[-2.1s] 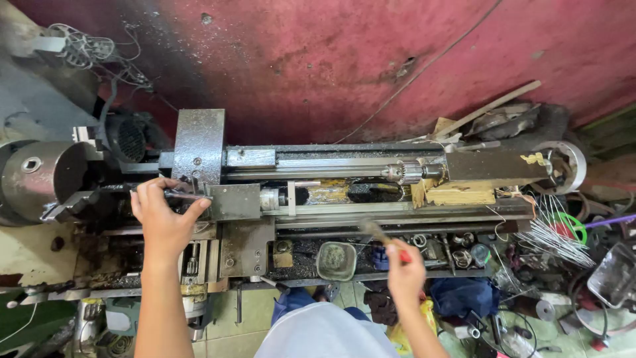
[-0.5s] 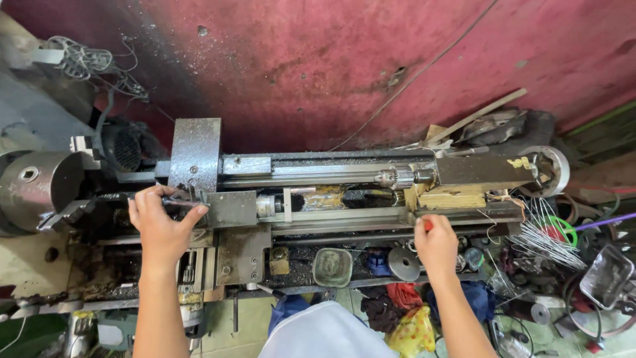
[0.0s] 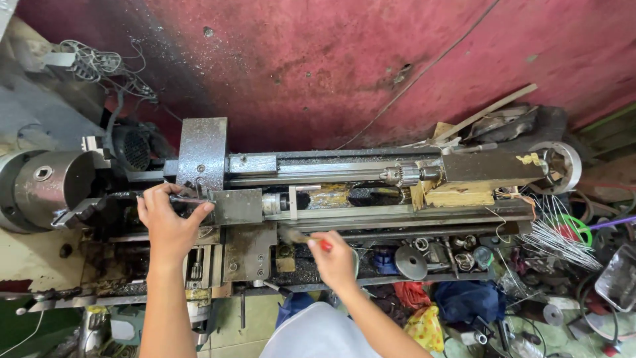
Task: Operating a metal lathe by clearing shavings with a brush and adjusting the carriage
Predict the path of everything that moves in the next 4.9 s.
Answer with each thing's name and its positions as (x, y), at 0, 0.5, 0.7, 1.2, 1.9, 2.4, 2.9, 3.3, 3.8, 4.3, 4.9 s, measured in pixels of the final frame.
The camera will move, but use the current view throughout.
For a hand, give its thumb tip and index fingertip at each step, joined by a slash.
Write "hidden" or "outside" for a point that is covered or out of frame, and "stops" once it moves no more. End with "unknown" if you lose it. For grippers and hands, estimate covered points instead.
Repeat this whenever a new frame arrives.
red-handled paintbrush: (306, 240) (395, 244) (440, 241) (415, 243) (301, 191) (393, 191) (373, 196) (308, 155) (297, 156) (337, 155) (318, 171)
right hand: (311, 243)/(311, 240) (403, 251)/(405, 246) (446, 246)/(450, 241) (422, 247)/(424, 243) (297, 199)/(301, 195) (391, 196)/(394, 193) (373, 203)/(378, 197) (314, 149)/(316, 152) (306, 147)/(305, 151) (343, 139)/(344, 141) (374, 131)/(377, 130)

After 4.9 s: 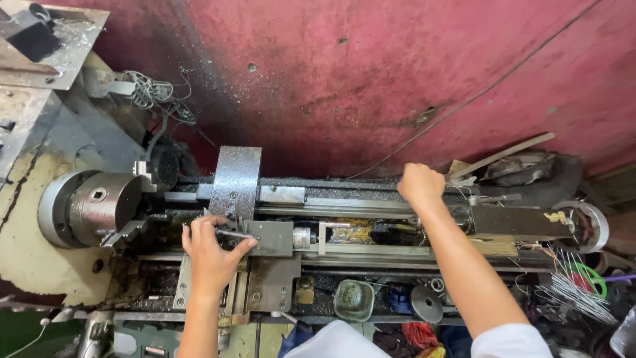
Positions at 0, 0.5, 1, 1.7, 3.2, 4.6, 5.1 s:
red-handled paintbrush: (351, 215) (334, 233) (283, 253) (288, 259) (262, 275) (278, 291) (260, 281)
left hand: (257, 241)/(222, 224) (257, 242)/(223, 225) (255, 244)/(224, 225) (255, 242)/(225, 225) (238, 236)/(225, 226) stops
right hand: (407, 179)/(409, 178) (345, 238)/(344, 230) (295, 278)/(284, 267) (304, 280)/(291, 272) (282, 300)/(270, 290) (290, 312)/(284, 304) (268, 299)/(261, 288)

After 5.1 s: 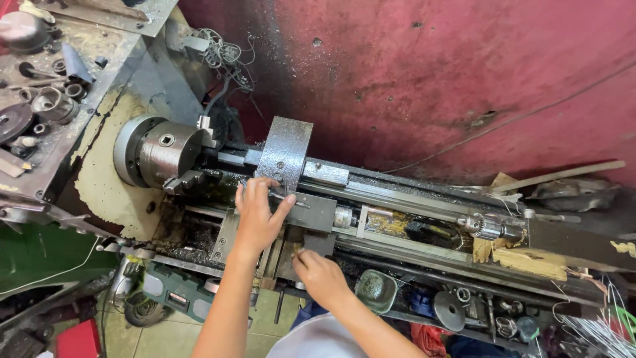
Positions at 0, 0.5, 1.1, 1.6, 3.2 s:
red-handled paintbrush: (297, 250) (304, 243) (313, 251) (337, 245) (383, 296)
left hand: (290, 197)/(278, 188) (290, 198)/(277, 188) (290, 198)/(277, 189) (291, 198)/(279, 188) (240, 315)/(223, 318)
right hand: (301, 268)/(297, 257) (315, 262)/(304, 249) (317, 254)/(317, 247) (340, 249)/(341, 244) (392, 305)/(392, 300)

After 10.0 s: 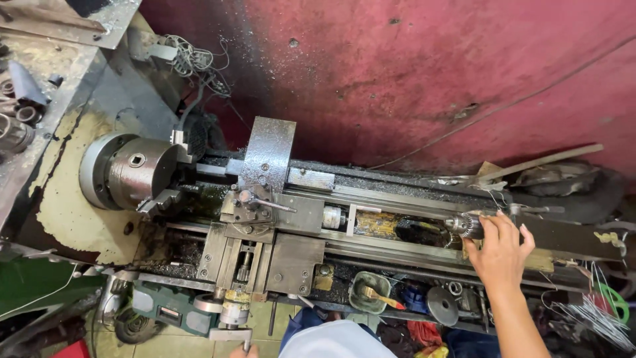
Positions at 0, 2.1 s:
right hand: (469, 241)/(483, 221) (467, 243)/(473, 214)

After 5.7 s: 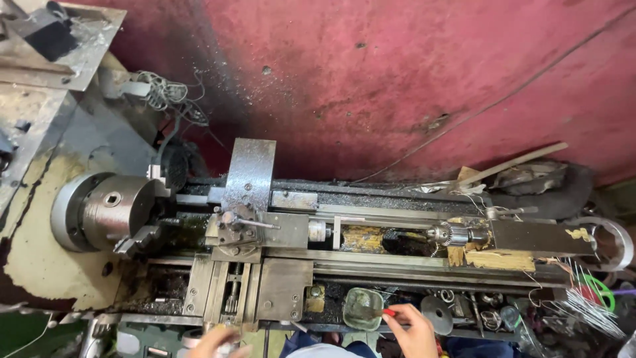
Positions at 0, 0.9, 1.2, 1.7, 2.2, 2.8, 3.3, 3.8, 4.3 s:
red-handled paintbrush: (379, 312) (208, 304) (156, 280) (180, 224) (179, 218) (182, 211) (176, 220) (181, 224) (176, 225)
left hand: (275, 341)/(267, 322) (209, 304)/(200, 294) (151, 283)/(137, 282) (176, 224)/(165, 223) (180, 217)/(168, 214) (186, 210)/(176, 207) (179, 220)/(170, 218) (185, 222)/(180, 224) (179, 223)/(174, 223)
right hand: (384, 317)/(387, 313) (455, 258)/(464, 223) (450, 251)/(458, 223) (447, 250)/(460, 221) (447, 250)/(460, 222) (445, 250)/(461, 221) (442, 249)/(460, 221) stops

